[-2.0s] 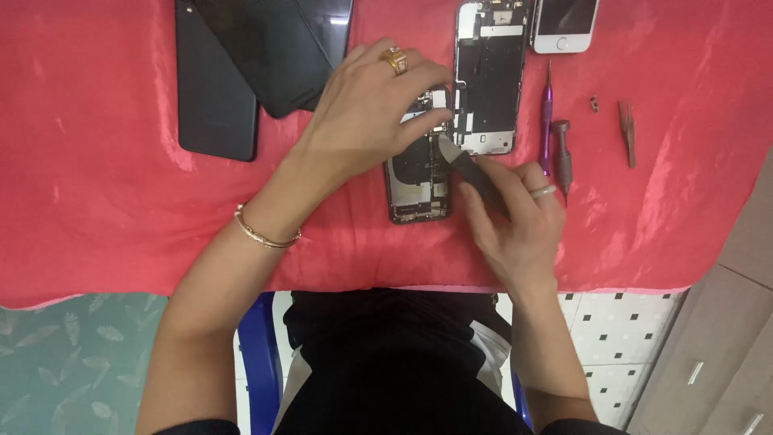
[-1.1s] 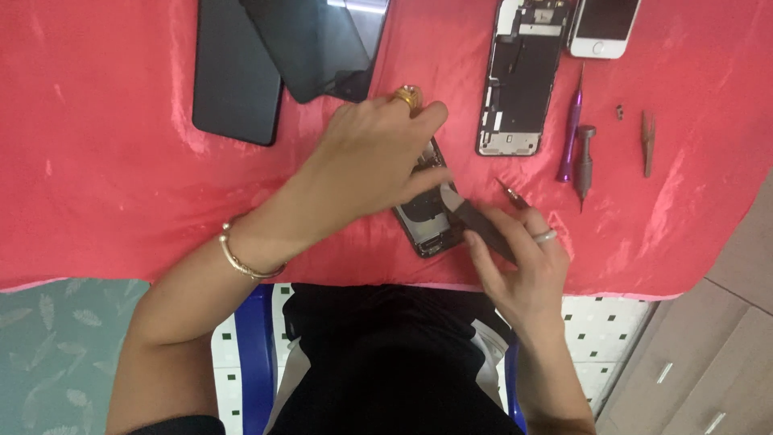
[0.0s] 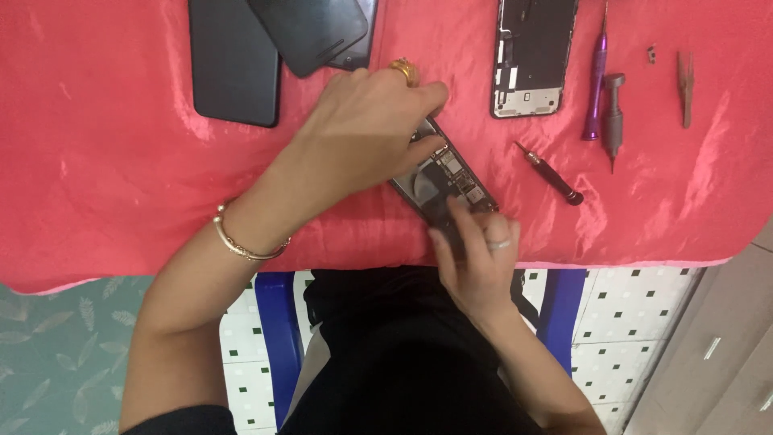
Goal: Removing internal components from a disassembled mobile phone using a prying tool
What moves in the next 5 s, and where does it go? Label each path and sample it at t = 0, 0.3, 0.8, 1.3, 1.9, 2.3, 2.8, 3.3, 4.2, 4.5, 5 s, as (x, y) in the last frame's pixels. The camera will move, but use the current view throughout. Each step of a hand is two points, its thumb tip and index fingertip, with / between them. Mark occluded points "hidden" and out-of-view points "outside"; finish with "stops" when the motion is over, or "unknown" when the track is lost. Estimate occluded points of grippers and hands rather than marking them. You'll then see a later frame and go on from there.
opened phone chassis: (436, 179) (442, 178) (453, 159) (452, 171) stops
black-handled flat prying tool: (442, 211) (443, 215) (491, 173) (463, 206) (458, 218) (453, 220) (451, 220) (449, 217) (452, 215) (456, 216) (475, 214)
left hand: (441, 140)/(415, 115) (425, 144)/(402, 120) (411, 197)/(404, 130) (405, 210)/(410, 157) (426, 221)/(407, 177) (430, 225)/(409, 182) (428, 227)/(406, 183) (429, 227)/(408, 181) (430, 226)/(411, 177) (430, 226)/(417, 167) (427, 225)/(411, 163)
right hand: (433, 228)/(455, 200) (450, 227)/(459, 206) (497, 194)/(501, 160) (463, 221)/(461, 180) (460, 226)/(461, 197) (457, 231)/(458, 203) (457, 231)/(461, 206) (457, 231)/(458, 204) (458, 227)/(459, 198) (460, 225)/(457, 194) (482, 225)/(479, 199)

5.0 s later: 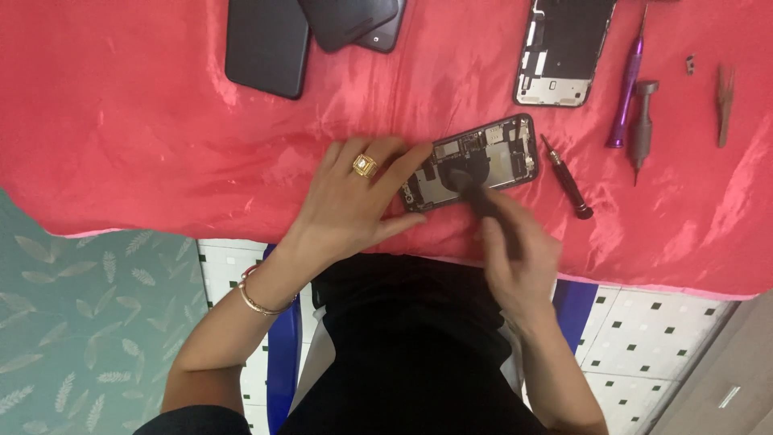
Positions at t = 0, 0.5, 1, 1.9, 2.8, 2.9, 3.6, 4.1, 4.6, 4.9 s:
black-handled flat prying tool: (483, 207) (512, 198) (498, 206) hidden hidden hidden (511, 219) stops
left hand: (433, 212)/(424, 147) (407, 192)/(391, 148) (405, 193)/(388, 153) (403, 196)/(387, 152) (405, 195)/(389, 151) (406, 197)/(388, 152) (405, 198)/(387, 144) (403, 194)/(389, 147) (399, 199)/(387, 153) (400, 201)/(389, 152)
right hand: (489, 219)/(490, 193) (505, 214)/(503, 196) (489, 211)/(493, 193) (428, 156)/(424, 142) (430, 156)/(427, 136) (428, 155)/(427, 135) (423, 157)/(432, 139) (436, 160)/(435, 138) (434, 167)/(434, 149) (420, 184)/(424, 168)

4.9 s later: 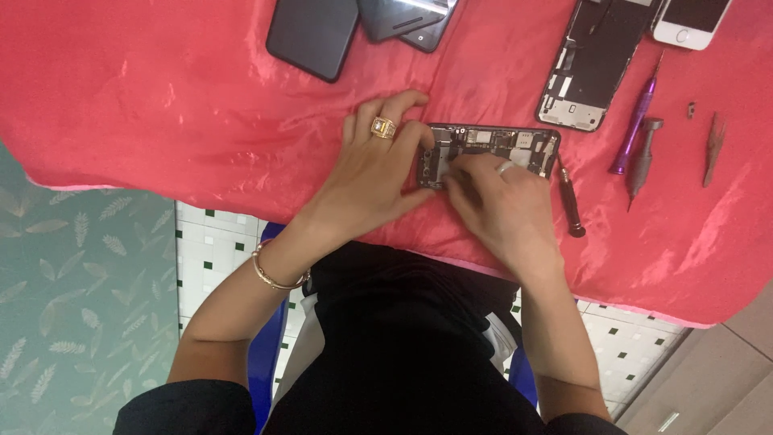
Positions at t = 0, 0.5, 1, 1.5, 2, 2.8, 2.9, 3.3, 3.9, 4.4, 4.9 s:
left hand: (424, 195)/(425, 145) (424, 195)/(424, 142) (416, 194)/(423, 145) (415, 195)/(426, 144) (425, 198)/(428, 149) (423, 201)/(428, 158) (423, 202)/(427, 159) (427, 204)/(432, 158) (438, 205)/(430, 161) (436, 206)/(428, 166) (442, 201)/(430, 163)
right hand: (446, 182)/(453, 167) (435, 179)/(437, 171) (423, 179)/(435, 166) (424, 180)/(436, 170) (438, 195)/(446, 181) (429, 190)/(448, 187) (430, 188)/(449, 188) (436, 194)/(452, 192) (473, 174)/(472, 154) (464, 176)/(461, 150) (464, 173)/(467, 156)

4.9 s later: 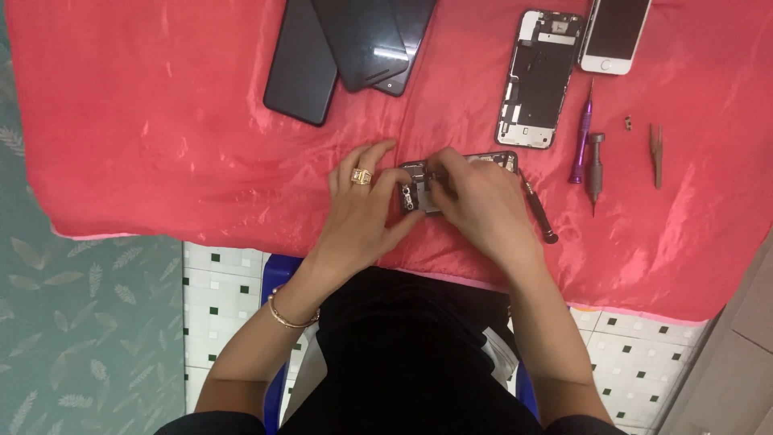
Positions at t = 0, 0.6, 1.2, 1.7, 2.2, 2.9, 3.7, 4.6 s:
opened phone chassis: (458, 184) (459, 186) (461, 186) (468, 180) (470, 179) (473, 178) (466, 178) (456, 181)
black-handled flat prying tool: (498, 248) (498, 248) (498, 248) (498, 248) (498, 248) (498, 248) (498, 248) (470, 244)
left hand: (421, 215)/(406, 183) (418, 198)/(409, 172) (430, 186)/(424, 168) (432, 174)/(434, 160) (424, 173)/(435, 163) (428, 171)/(434, 169) (426, 172)/(428, 167) (420, 173)/(418, 171)
right hand: (436, 190)/(438, 176) (435, 192)/(440, 177) (447, 183)/(436, 170) (449, 205)/(447, 190) (448, 204)/(449, 191) (454, 205)/(453, 198) (540, 227)/(549, 222) (461, 256)/(482, 244)

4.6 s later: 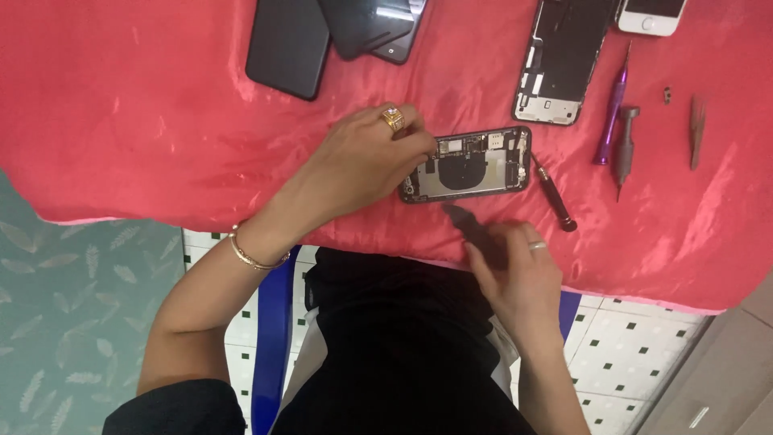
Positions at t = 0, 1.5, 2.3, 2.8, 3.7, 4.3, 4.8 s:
black-handled flat prying tool: (477, 234) (484, 175) (487, 172) (486, 164) (489, 159) (500, 156) (497, 157)
left hand: (422, 155)/(420, 154) (422, 154)/(419, 152) (425, 157)/(422, 149) (423, 162)/(415, 156) (438, 149)/(431, 137) (441, 145)/(437, 131) (441, 146)/(437, 131)
right hand: (467, 246)/(490, 233) (502, 181)/(484, 177) (504, 174)/(496, 165) (495, 166)/(487, 156) (488, 182)/(481, 137) (495, 175)/(497, 144) (491, 180)/(495, 148)

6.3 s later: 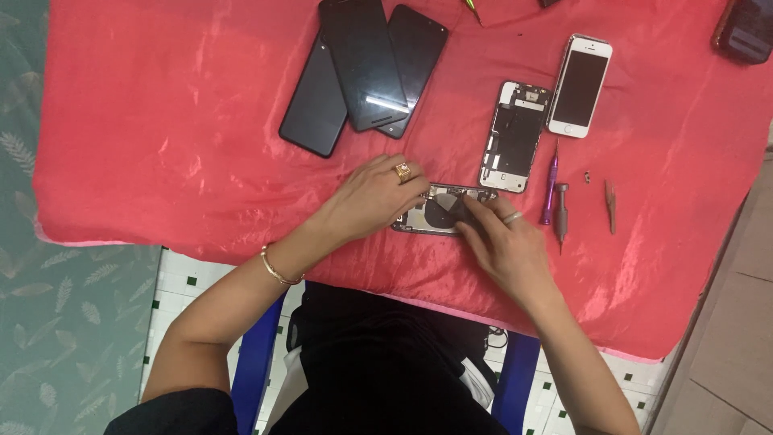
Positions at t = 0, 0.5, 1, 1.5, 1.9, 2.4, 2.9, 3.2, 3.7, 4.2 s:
black-handled flat prying tool: (467, 214) (457, 230) (430, 242) stops
left hand: (425, 199)/(422, 190) (425, 199)/(422, 189) (418, 198)/(422, 187) (415, 195)/(415, 187) (413, 196)/(416, 186) (411, 196)/(415, 187) (410, 196)/(414, 188) (410, 196)/(416, 186) (393, 208)/(396, 185) (395, 223)/(392, 196)
right hand: (462, 226)/(464, 201) (455, 242)/(456, 218) (440, 215)/(440, 204) (431, 202)/(430, 199) (430, 201)/(427, 199) (429, 203)/(426, 201) (426, 199)/(426, 195) (424, 207)/(425, 199) stops

